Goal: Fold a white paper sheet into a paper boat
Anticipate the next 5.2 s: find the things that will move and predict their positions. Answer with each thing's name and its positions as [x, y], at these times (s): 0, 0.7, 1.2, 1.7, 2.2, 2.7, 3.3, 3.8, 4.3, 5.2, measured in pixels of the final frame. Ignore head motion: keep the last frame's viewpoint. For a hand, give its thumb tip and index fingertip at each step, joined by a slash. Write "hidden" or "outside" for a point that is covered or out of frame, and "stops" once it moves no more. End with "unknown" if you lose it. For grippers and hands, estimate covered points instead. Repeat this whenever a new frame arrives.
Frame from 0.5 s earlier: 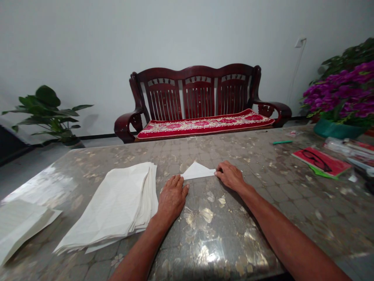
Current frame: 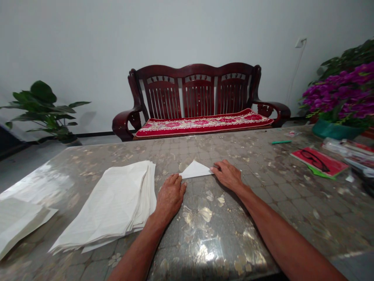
left hand: [184, 183]/[183, 178] [183, 182]/[182, 176] [183, 181]/[182, 175] [183, 180]/[183, 174] [183, 181]/[183, 175] [191, 183]/[192, 177] [194, 186]/[195, 176] stops
right hand: [213, 168]/[214, 167] [212, 173]/[212, 170] [211, 176]/[212, 171] [211, 177]/[210, 170] [215, 174]/[211, 170] [215, 175]/[211, 169] [211, 178]/[204, 176] [209, 182]/[201, 180] stops

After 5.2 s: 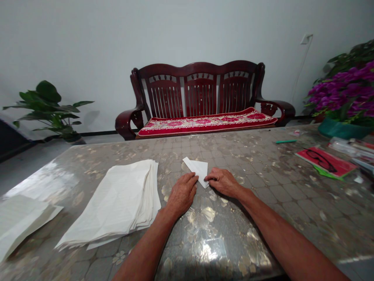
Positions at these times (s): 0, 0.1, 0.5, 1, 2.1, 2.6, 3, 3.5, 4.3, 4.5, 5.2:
folded white paper triangle: [199, 169] [199, 169] [199, 169] [202, 169] [202, 169] [202, 169] [202, 169] [203, 169] [203, 167] [203, 169] [206, 168]
left hand: [195, 186]/[200, 178] [194, 186]/[200, 178] [195, 186]/[201, 179] [193, 186]/[201, 182] [192, 190]/[202, 186] [193, 190]/[202, 186] [192, 190]/[201, 185] [192, 184]/[199, 178] [198, 186]/[200, 185] stops
right hand: [211, 181]/[205, 182] [211, 180]/[205, 182] [210, 182]/[204, 182] [206, 186]/[203, 187] [204, 184]/[202, 186] [204, 185]/[202, 185] [207, 185]/[202, 185] [205, 183]/[200, 184] [207, 182]/[201, 180] [210, 187]/[204, 184] [205, 187]/[199, 186]

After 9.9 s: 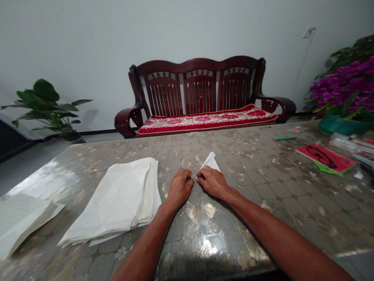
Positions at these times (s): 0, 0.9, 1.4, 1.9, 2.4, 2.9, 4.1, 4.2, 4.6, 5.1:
folded white paper triangle: [210, 163] [211, 163] [211, 162] [211, 163] [209, 169] [209, 168] [203, 162] [199, 160] [194, 164] [194, 166]
left hand: [191, 180]/[193, 179] [193, 180]/[193, 180] [193, 181]/[198, 180] [194, 178]/[195, 175] [196, 179]/[196, 177] [196, 181]/[195, 178] [193, 168]/[192, 174] [190, 167]/[189, 172] [192, 171]/[194, 171] [196, 184]/[204, 179]
right hand: [197, 179]/[199, 178] [204, 177]/[200, 177] [205, 177]/[199, 172] [205, 178]/[200, 177] [213, 162]/[211, 158] [211, 154]/[214, 151] [208, 151]/[210, 149] [209, 152]/[211, 145] [199, 165]/[193, 165] [207, 174]/[200, 176]

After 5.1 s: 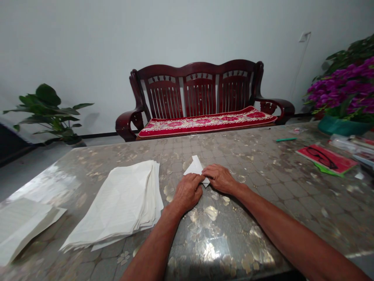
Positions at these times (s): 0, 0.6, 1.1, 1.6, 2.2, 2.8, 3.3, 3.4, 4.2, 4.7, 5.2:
folded white paper triangle: [195, 168] [196, 169] [198, 171] [199, 173] [199, 174] [195, 173] [199, 175] [195, 169] stops
left hand: [198, 186]/[205, 181] [201, 188]/[206, 184] [199, 190]/[208, 185] [195, 177]/[195, 169] [196, 177]/[192, 165] [190, 172]/[187, 167] [192, 178]/[197, 168] [198, 185]/[206, 176] [210, 187]/[210, 188] [210, 185]/[210, 187] [209, 184]/[209, 187]
right hand: [208, 177]/[202, 178] [212, 181]/[206, 181] [212, 183]/[205, 183] [211, 183]/[204, 183] [214, 180]/[204, 178] [214, 190]/[202, 174] [210, 182]/[204, 181] [210, 184]/[204, 182] [214, 187]/[210, 187] [214, 187]/[210, 188] [216, 188]/[213, 188]

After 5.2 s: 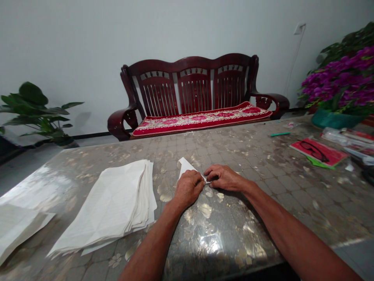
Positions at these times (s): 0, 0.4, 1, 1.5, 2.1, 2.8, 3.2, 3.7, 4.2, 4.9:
folded white paper triangle: [187, 167] [187, 167] [186, 167] [186, 167] [186, 167] [187, 167] [187, 168] [187, 168] [192, 169] [202, 168]
left hand: [203, 182]/[203, 185] [203, 182]/[202, 185] [203, 182]/[202, 184] [202, 181]/[202, 183] [200, 182]/[202, 183] [202, 182]/[203, 182] [201, 183]/[206, 182] [200, 184]/[206, 180] [200, 184]/[204, 183] [190, 181]/[193, 179]
right hand: [211, 185]/[207, 185] [208, 184]/[207, 185] [210, 183]/[209, 183] [209, 183]/[208, 183] [209, 183]/[208, 182] [210, 183]/[208, 182] [211, 180]/[205, 177] [190, 162]/[187, 154] [188, 163]/[187, 161] [213, 163]/[215, 162]

